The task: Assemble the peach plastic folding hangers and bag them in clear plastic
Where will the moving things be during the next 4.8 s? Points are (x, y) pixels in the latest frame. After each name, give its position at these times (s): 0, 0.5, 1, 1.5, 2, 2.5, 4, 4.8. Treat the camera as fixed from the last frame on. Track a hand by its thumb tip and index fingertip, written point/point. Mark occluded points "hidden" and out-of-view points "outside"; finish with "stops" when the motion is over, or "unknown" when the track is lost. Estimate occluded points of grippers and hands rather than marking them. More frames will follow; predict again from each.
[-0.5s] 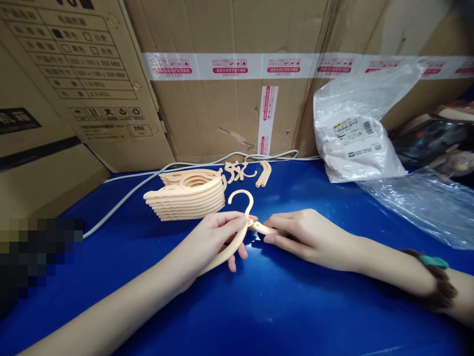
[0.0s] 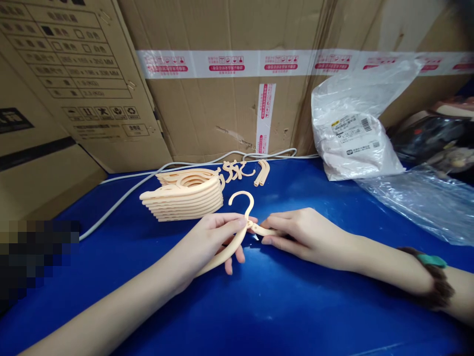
peach hanger body with hook: (238, 238) (239, 240) (240, 241) (239, 241) (239, 241) (242, 243) (244, 248) (283, 249)
peach curved hanger arm: (270, 232) (268, 232) (268, 234) (266, 236) (266, 237) (267, 238) (263, 204) (266, 202)
left hand: (248, 217)/(259, 224) (252, 219)/(263, 227) (255, 223)/(263, 230) (255, 224)/(260, 236) (256, 223)/(261, 234) (259, 228)/(265, 238) (269, 236)/(260, 256) (264, 239)/(264, 242)
right hand: (264, 240)/(267, 241) (265, 239)/(262, 234) (266, 239)/(262, 234) (265, 242)/(260, 237) (265, 243)/(259, 241) (265, 243)/(266, 249) (273, 227)/(259, 221) (274, 214)/(279, 216)

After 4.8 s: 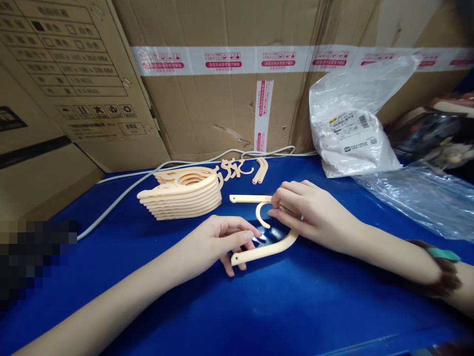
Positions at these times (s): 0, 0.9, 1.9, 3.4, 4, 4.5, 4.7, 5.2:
peach hanger body with hook: (280, 245) (294, 238) (293, 237) (293, 237) (293, 237) (293, 237) (293, 237) (287, 238)
peach curved hanger arm: (264, 200) (274, 201) (280, 203) (280, 203) (280, 203) (280, 203) (280, 203) (274, 202)
small peach hanger end clip: (238, 168) (238, 168) (238, 168) (236, 171) (242, 172) (246, 211) (248, 216) (231, 201)
left hand: (262, 236)/(262, 239) (262, 226)/(249, 239) (254, 239)/(222, 252) (249, 236)/(242, 238) (251, 227)/(244, 249) (241, 217)/(253, 204) (239, 202)/(258, 206) (234, 203)/(229, 226)
right hand: (272, 211)/(277, 213) (287, 204)/(289, 207) (236, 173)/(247, 173) (236, 171)/(240, 165) (255, 173)/(266, 178) (266, 238)/(272, 249) (262, 246)/(267, 256) (284, 247)/(281, 246)

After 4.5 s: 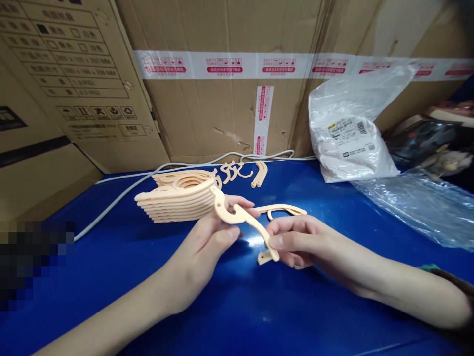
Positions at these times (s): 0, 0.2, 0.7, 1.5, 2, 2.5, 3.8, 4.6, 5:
peach hanger body with hook: (285, 237) (285, 237) (286, 244) (276, 241) (278, 235) (278, 234) (278, 240) (278, 242) (281, 243)
peach curved hanger arm: (280, 208) (280, 208) (274, 207) (284, 204) (283, 194) (285, 192) (282, 198) (280, 200) (276, 196)
small peach hanger end clip: (244, 218) (245, 224) (230, 207) (238, 216) (244, 226) (241, 235) (245, 246) hidden hidden
left hand: (239, 222)/(252, 208) (238, 207)/(257, 210) (233, 207)/(227, 230) (246, 218)/(239, 234) (244, 232)/(238, 249) (253, 243)/(237, 250) (252, 246)/(236, 252) (249, 246)/(234, 255) (250, 255)/(237, 261)
right hand: (265, 244)/(271, 256) (261, 252)/(265, 262) (283, 253)/(280, 252) (272, 248)/(271, 248) (273, 244)/(268, 242) (273, 243)/(267, 239) (274, 249)/(261, 243) (273, 251)/(260, 248) (276, 254)/(268, 249)

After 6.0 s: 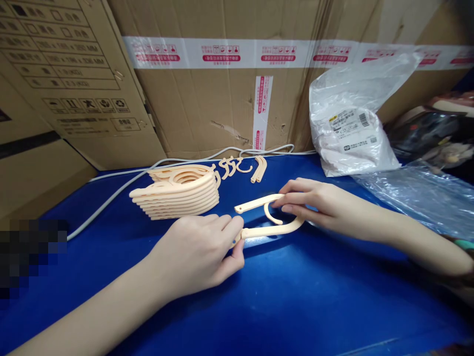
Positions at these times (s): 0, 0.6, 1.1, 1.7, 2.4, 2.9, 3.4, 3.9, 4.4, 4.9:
peach hanger body with hook: (281, 228) (282, 249) (280, 246) (278, 246) (280, 247) (272, 253) (243, 265) (242, 234) (238, 223) (239, 222)
peach curved hanger arm: (265, 200) (273, 189) (277, 186) (278, 187) (275, 197) (270, 217) (269, 247) (248, 259) (244, 245) (242, 245)
small peach hanger end clip: (236, 239) (203, 224) (248, 214) (263, 233) (266, 241) (255, 238) (247, 225) (251, 228) (248, 223) (248, 224)
left hand: (238, 236)/(230, 244) (235, 279)/(235, 277) (232, 249)/(248, 259) (252, 261)/(253, 255) (248, 250)/(255, 253) (248, 237)/(250, 239) (244, 230)/(241, 232) (237, 234)/(245, 234) (232, 231)/(238, 233) (233, 229)/(238, 233)
right hand: (287, 210)/(274, 213) (286, 209)/(273, 205) (286, 208)/(275, 200) (285, 208)/(276, 202) (284, 220)/(275, 212) (285, 246)/(283, 243) (275, 284)/(274, 274) (265, 234)/(260, 229) (244, 159)/(244, 162) (222, 161)/(222, 162)

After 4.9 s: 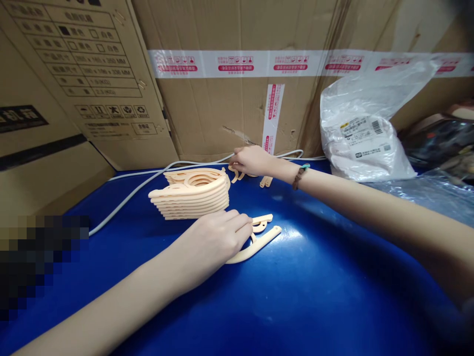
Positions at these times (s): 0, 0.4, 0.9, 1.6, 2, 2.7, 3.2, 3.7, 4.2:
peach hanger body with hook: (250, 225) (253, 226) (252, 228) (250, 228) (247, 228) (235, 224) (234, 217) stops
peach curved hanger arm: (254, 248) (256, 249) (256, 250) (256, 250) (257, 264) (266, 255) (263, 234) stops
small peach hanger end clip: (227, 181) (227, 177) (238, 153) (273, 211) (276, 213) (282, 210) (285, 221) (286, 222) (287, 224)
left hand: (246, 232)/(249, 236) (248, 233)/(250, 237) (245, 234)/(250, 237) (244, 234)/(252, 236) (240, 231)/(247, 232) (270, 258)/(264, 258) (264, 240)/(262, 242) stops
right hand: (233, 165)/(233, 166) (222, 178)/(225, 176) (236, 153)/(245, 161) (284, 214)/(286, 221) (286, 218)/(285, 218) (287, 207)/(290, 228) (288, 220)/(292, 242) (282, 231)/(284, 243) (284, 231)/(289, 246)

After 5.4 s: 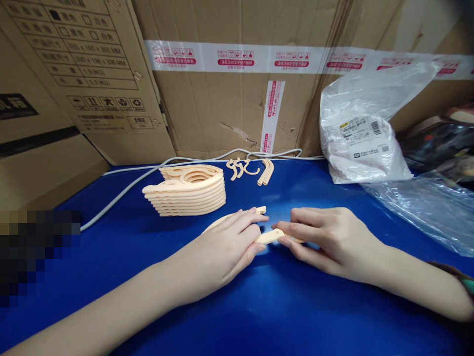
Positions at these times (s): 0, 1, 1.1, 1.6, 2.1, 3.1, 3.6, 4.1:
peach hanger body with hook: (230, 219) (227, 216) (228, 216) (228, 217) (228, 217) (230, 219) (238, 223) (236, 217)
peach curved hanger arm: (264, 238) (262, 234) (262, 234) (263, 237) (263, 237) (265, 244) (266, 269) (265, 252)
small peach hanger end clip: (290, 236) (284, 227) (284, 227) (285, 234) (288, 235) (294, 242) (303, 253) (303, 222)
left hand: (261, 245)/(272, 231) (260, 242)/(263, 240) (260, 243)/(264, 238) (260, 243)/(267, 231) (260, 246)/(267, 233) (265, 254)/(267, 251) (252, 240)/(265, 227) (249, 234)/(260, 214)
right hand: (285, 240)/(278, 237) (277, 233)/(279, 246) (277, 234)/(281, 247) (283, 238)/(277, 235) (282, 237)/(271, 237) (284, 248)/(285, 248) (289, 283)/(309, 265) (290, 245)/(297, 240)

